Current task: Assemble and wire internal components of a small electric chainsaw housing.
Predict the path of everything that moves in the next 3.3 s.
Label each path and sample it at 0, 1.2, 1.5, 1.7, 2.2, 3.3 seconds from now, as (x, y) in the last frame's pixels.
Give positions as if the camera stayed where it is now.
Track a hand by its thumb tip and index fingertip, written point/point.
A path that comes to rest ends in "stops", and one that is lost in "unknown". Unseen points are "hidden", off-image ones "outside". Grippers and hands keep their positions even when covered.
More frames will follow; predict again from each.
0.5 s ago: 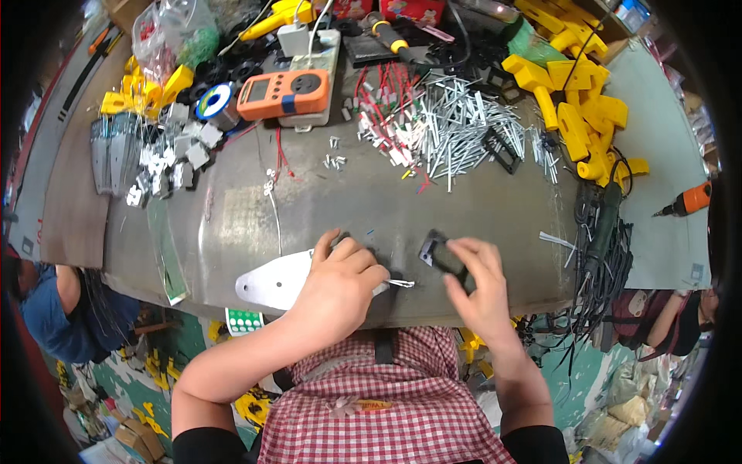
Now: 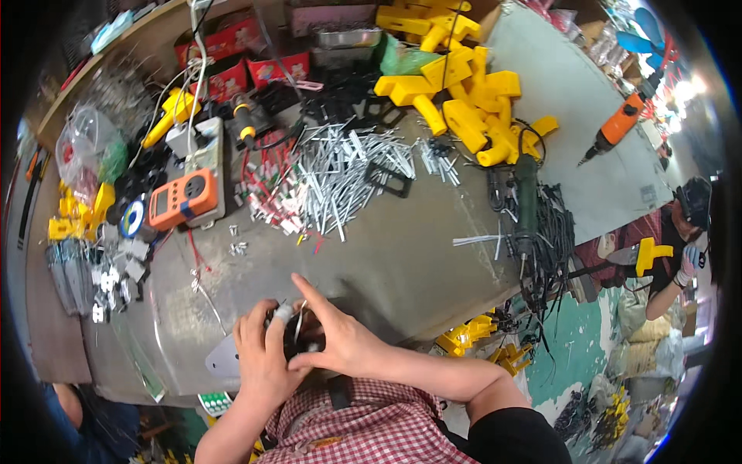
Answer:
white metal plate assembly with perforated bracket and wires: (234, 357) (272, 342) stops
yellow housing half with long handle: (412, 92) (327, 331) (196, 331) (195, 320) (196, 290) (276, 269)
yellow housing cover half: hidden (377, 356) (509, 164) (506, 143) (454, 138) (454, 138)
left hand: (308, 355)/(290, 311) (358, 366)/(334, 317) (260, 363)/(197, 279) (242, 352)/(216, 282) (168, 325)/(168, 291) (253, 320)/(231, 283)
right hand: (296, 360)/(298, 275) (372, 381)/(352, 293) (483, 197)/(514, 146) (488, 170)/(495, 142) (362, 185)/(356, 177) (289, 253)/(284, 242)

